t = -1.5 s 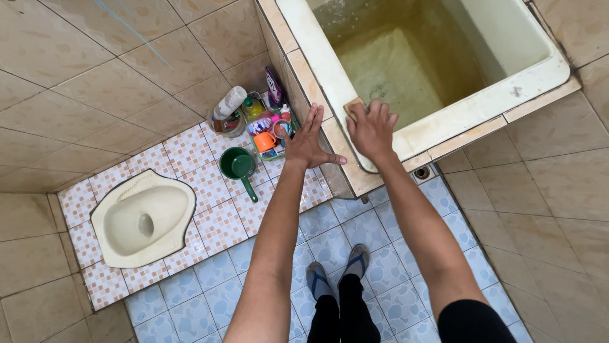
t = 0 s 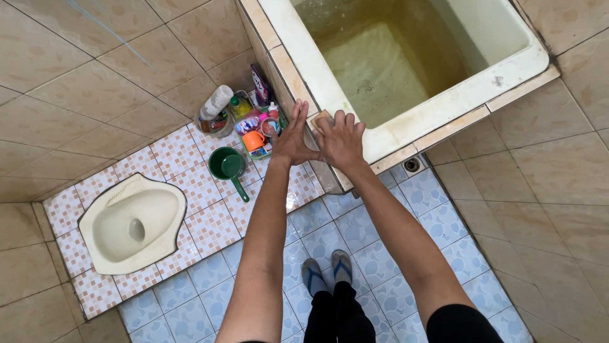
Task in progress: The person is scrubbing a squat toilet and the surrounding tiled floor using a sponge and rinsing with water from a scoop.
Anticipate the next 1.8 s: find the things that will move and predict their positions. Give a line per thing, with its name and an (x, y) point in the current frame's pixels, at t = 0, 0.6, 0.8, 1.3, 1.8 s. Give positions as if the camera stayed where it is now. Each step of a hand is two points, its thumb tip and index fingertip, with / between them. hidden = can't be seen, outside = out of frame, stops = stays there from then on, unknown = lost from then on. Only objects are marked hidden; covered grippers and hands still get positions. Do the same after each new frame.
right hand: (316, 134)/(323, 127) (316, 146)/(323, 141) (311, 138)/(318, 132) (313, 137)/(320, 135) (317, 141)/(323, 135)

